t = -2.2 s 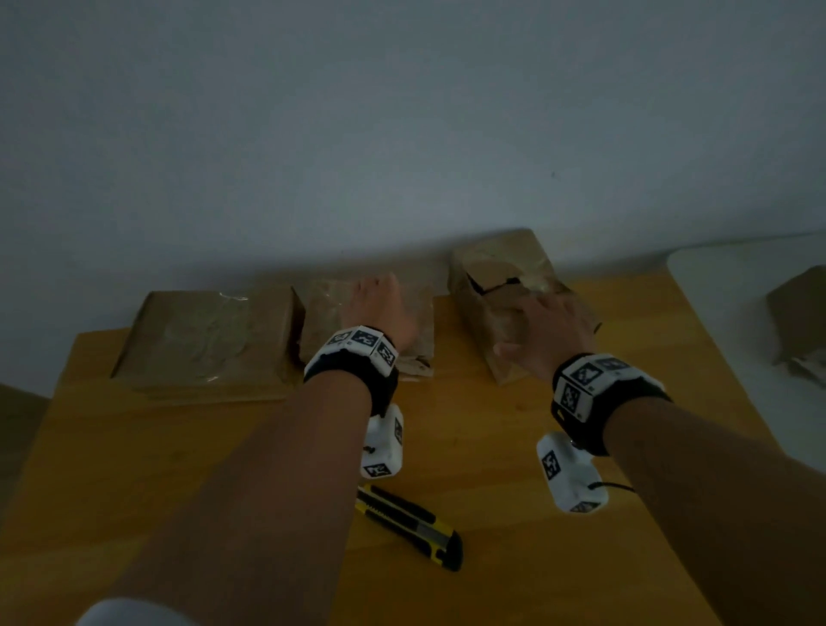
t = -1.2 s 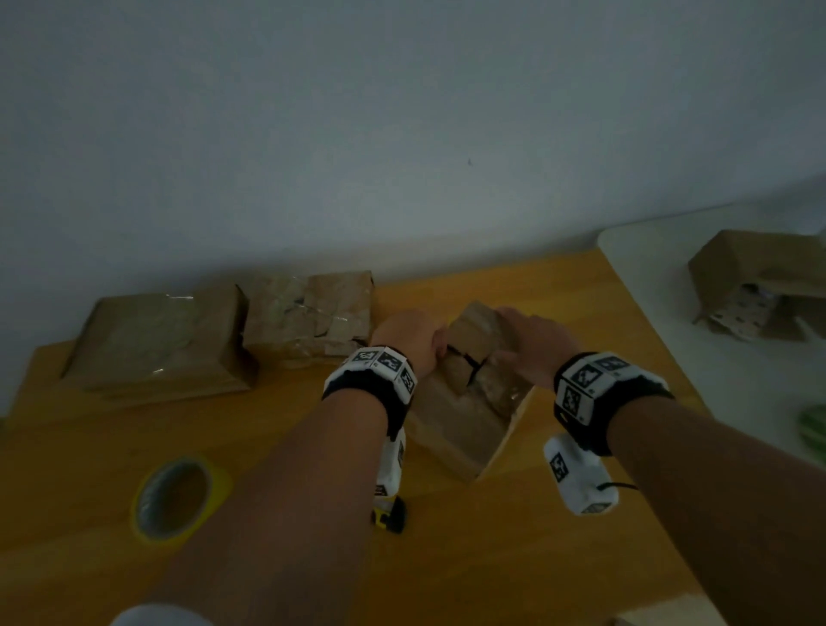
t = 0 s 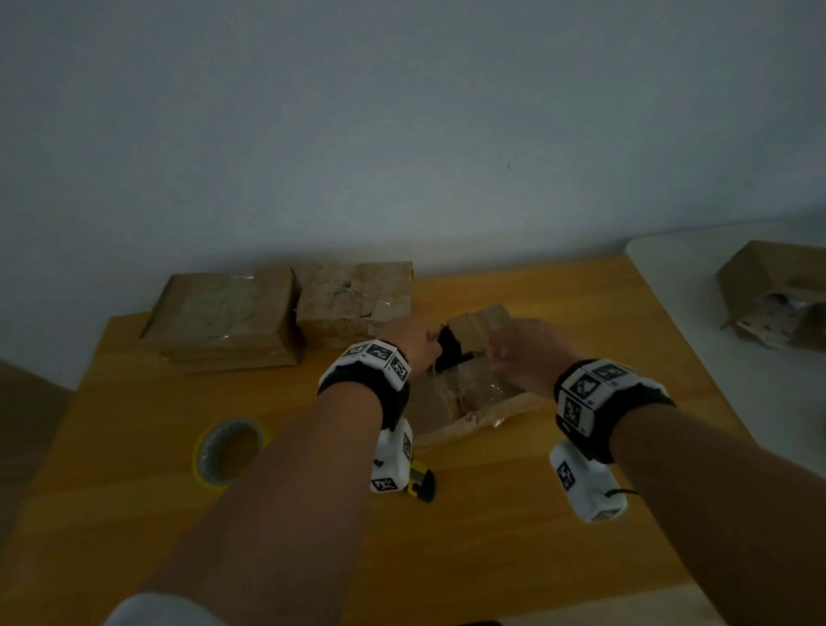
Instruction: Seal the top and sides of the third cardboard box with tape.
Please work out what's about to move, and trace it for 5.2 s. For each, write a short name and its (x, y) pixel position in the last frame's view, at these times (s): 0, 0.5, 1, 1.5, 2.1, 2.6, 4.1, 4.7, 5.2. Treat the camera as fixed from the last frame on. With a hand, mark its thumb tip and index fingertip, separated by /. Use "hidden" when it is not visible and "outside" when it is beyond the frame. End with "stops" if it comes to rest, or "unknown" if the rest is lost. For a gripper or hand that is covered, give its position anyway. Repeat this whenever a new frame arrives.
small cardboard box with torn flaps: (472, 377) (441, 381) (453, 388) (452, 384) (437, 393) (178, 446) stops
yellow tape roll: (232, 453) (232, 453) (232, 453) (232, 453) (232, 453) hidden (261, 373) (259, 332) (244, 333)
left hand: (433, 342)/(420, 348) (422, 338)/(411, 342) (425, 356)/(438, 359) (430, 382)/(437, 358) (415, 371)/(408, 363) (286, 379)/(290, 386) (217, 357)/(232, 350) (230, 338)/(259, 318) (240, 279)/(257, 305)
right hand: (494, 354)/(495, 361) (469, 400)/(447, 365) (470, 372)/(463, 360) (475, 363)/(462, 346) (473, 364)/(465, 345) (381, 365)/(377, 369) (284, 388)/(305, 387) (306, 306)/(295, 282) (275, 287)/(280, 290)

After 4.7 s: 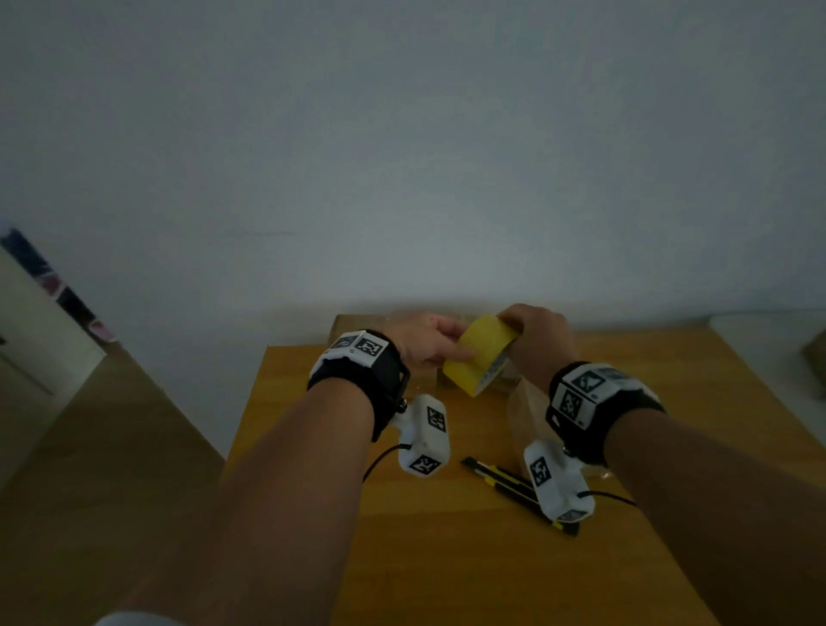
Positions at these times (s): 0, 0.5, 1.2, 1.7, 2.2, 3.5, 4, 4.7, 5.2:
yellow tape roll: (481, 354) (477, 352) (499, 323) (502, 326) (461, 323) (534, 333) (542, 330) (597, 352) (626, 361)
left hand: (468, 355)/(476, 344) (479, 313)/(482, 333) (490, 305)/(488, 311) (489, 309)/(499, 308) (459, 301)/(462, 303) (524, 306)/(539, 314) (516, 325)/(543, 317) (569, 306)/(570, 310) (578, 314)/(578, 326)
right hand: (512, 338)/(497, 320) (500, 321)/(495, 324) (516, 326)/(516, 330) (520, 321)/(522, 340) (485, 319)/(480, 312) (556, 316)/(553, 299) (565, 317)/(560, 301) (607, 321)/(614, 334) (631, 332)/(642, 343)

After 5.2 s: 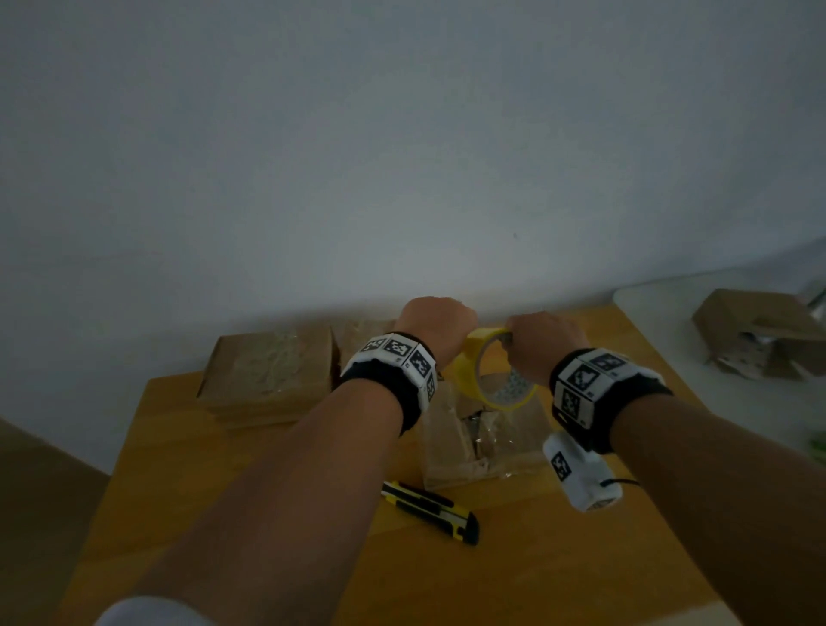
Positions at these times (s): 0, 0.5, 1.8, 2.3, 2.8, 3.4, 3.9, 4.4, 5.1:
small cardboard box with torn flaps: (483, 436) (483, 436) (483, 436) (483, 436) (483, 436) (483, 436) (487, 427) (481, 407) (481, 408)
yellow tape roll: (496, 369) (530, 373) (533, 308) (544, 368) (550, 386) (552, 395) (523, 417) (518, 373) (549, 391)
left hand: (451, 321)/(450, 335) (482, 349)/(474, 352) (450, 326)/(453, 329) (455, 374)/(458, 375) (451, 406)/(442, 408) (470, 379)/(469, 369) (486, 400)/(486, 388) (468, 365)/(462, 356) (451, 356)/(444, 350)
right hand: (508, 333)/(518, 344) (517, 352)/(523, 368) (522, 354)/(518, 313) (522, 388)/(518, 356) (525, 395)/(520, 374) (521, 435)/(531, 414) (510, 458)/(542, 444) (547, 423)/(550, 407) (532, 425)/(555, 415)

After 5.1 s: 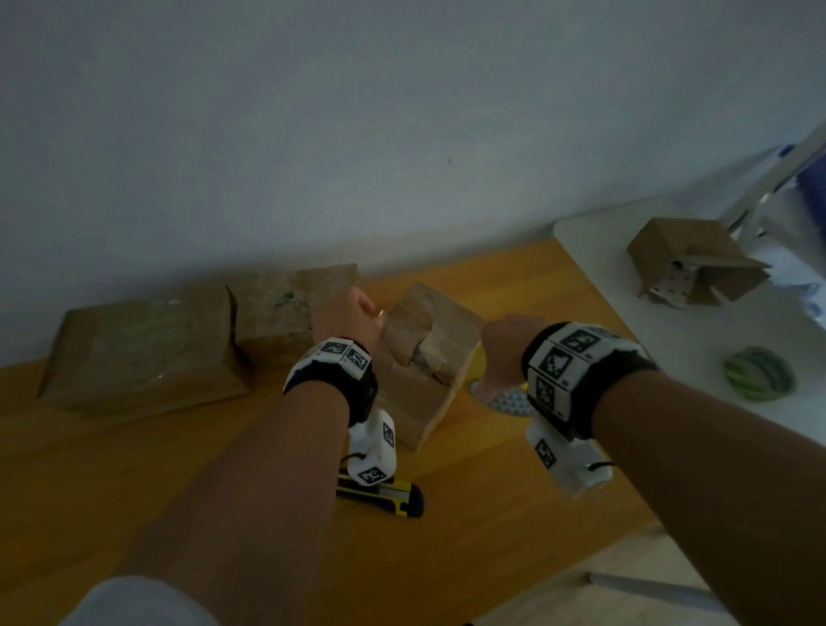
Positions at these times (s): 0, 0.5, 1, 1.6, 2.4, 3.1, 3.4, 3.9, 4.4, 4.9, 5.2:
small cardboard box with torn flaps: (421, 361) (436, 364) (446, 366) (458, 367) (459, 356) (485, 347) (489, 332) (482, 335) (463, 346) (448, 336) (446, 339)
yellow tape roll: (501, 385) (519, 376) (525, 378) (538, 380) (545, 380) (549, 383) (549, 383) (549, 383) (549, 383) (421, 394) (412, 412)
left hand: (381, 313)/(372, 307) (386, 330)/(377, 327) (394, 341)/(393, 342) (454, 358)/(421, 355) (451, 354)/(398, 307) (444, 325)/(429, 316) (432, 322)/(421, 331) (441, 357)/(420, 365) (422, 329)/(400, 354) (427, 373)/(416, 371) (417, 365)/(409, 376)
right hand: (474, 387)/(499, 373) (456, 384)/(502, 381) (478, 363)/(508, 376) (472, 366)/(504, 380) (474, 366)/(506, 366) (493, 358)/(488, 312) (480, 352)/(494, 314) (471, 351)/(483, 305) (462, 340)/(481, 313) (425, 368)/(438, 316) (422, 368)/(438, 319)

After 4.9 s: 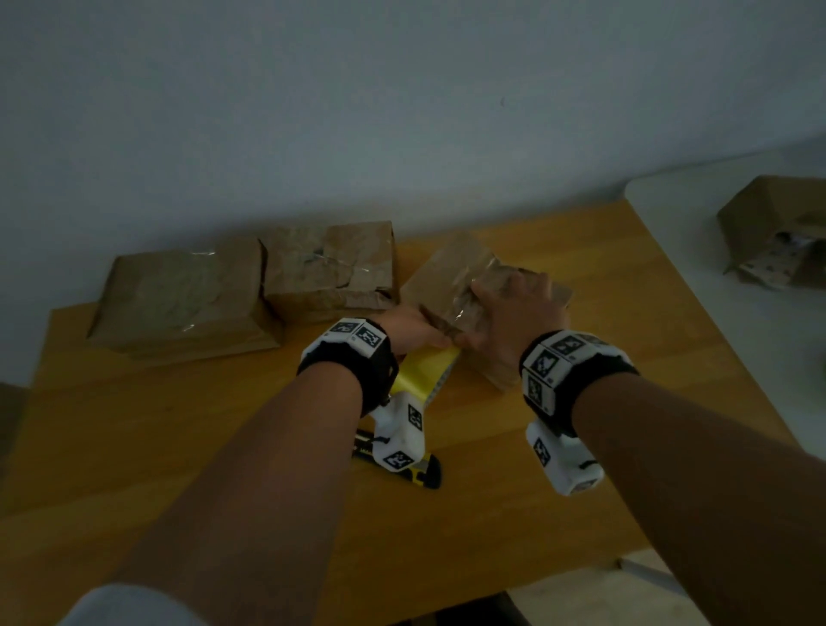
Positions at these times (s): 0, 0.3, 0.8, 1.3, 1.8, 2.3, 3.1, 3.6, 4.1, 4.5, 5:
small cardboard box with torn flaps: (480, 305) (477, 308) (464, 323) (464, 323) (464, 323) (464, 323) (464, 323) (464, 323) (464, 323) (464, 334) (507, 324)
yellow tape roll: (426, 370) (414, 390) (388, 394) (365, 396) (389, 386) (389, 376) (391, 396) (364, 409) (238, 444) (231, 452) (328, 407)
yellow and black utility knife: (398, 461) (398, 461) (398, 461) (433, 434) (498, 346) (449, 332) (454, 349) (472, 365) (421, 403) (435, 409) (435, 409)
left hand: (456, 343)/(445, 339) (446, 334)/(437, 344) (430, 320)/(422, 318) (423, 318)/(425, 320) (424, 328)/(418, 323) (427, 319)/(418, 329) (437, 348)/(420, 343) (430, 356)/(403, 350) (359, 357)/(350, 350) (365, 354)/(355, 352) (423, 321)/(410, 321)
right hand: (455, 337)/(474, 282) (451, 337)/(474, 285) (423, 427)/(449, 427) (455, 459)/(455, 449) (500, 375)/(510, 390) (461, 350)/(476, 370) (474, 371)/(487, 382) (491, 397)/(504, 401) (425, 420)/(449, 418) (459, 327)/(482, 299) (518, 361)/(495, 316)

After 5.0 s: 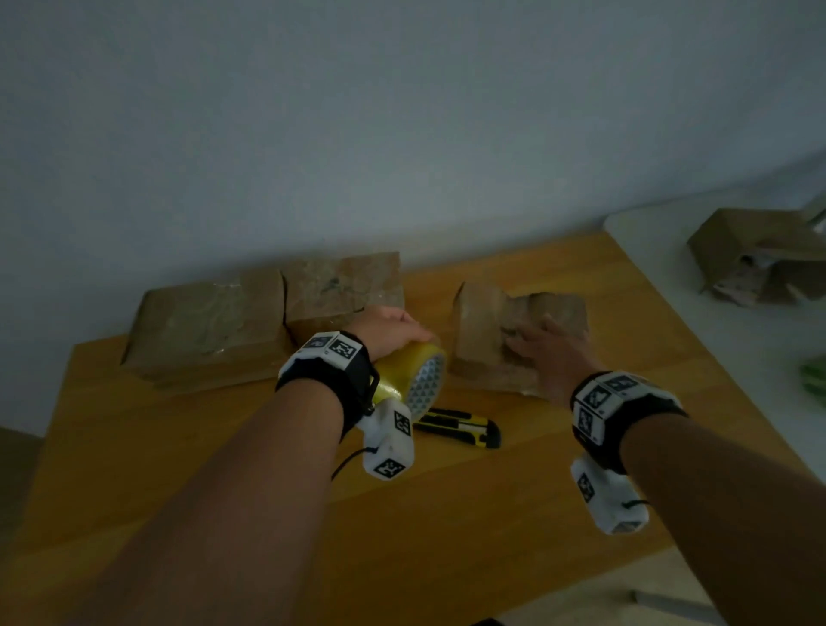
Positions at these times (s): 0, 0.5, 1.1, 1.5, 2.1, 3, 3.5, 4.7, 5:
small cardboard box with torn flaps: (516, 338) (554, 331) (581, 327) stops
yellow tape roll: (410, 378) (480, 326) (541, 256) (550, 261) (565, 260) (540, 280) (563, 358) (543, 356) (566, 388)
left hand: (441, 338)/(428, 339) (505, 277)/(499, 281) (539, 225)/(537, 219) (520, 229)/(521, 233) (529, 236)/(526, 247) (485, 272)/(495, 276) (505, 284)/(498, 288) (499, 373)/(498, 317) (477, 367)/(497, 318)
right hand: (526, 376)/(502, 335) (570, 329)/(565, 341) (552, 289)/(560, 294) (572, 272)/(599, 260) (574, 255)/(601, 251) (538, 266)/(553, 237) (523, 333)/(567, 314) (507, 328)/(531, 322) (550, 371)/(583, 361)

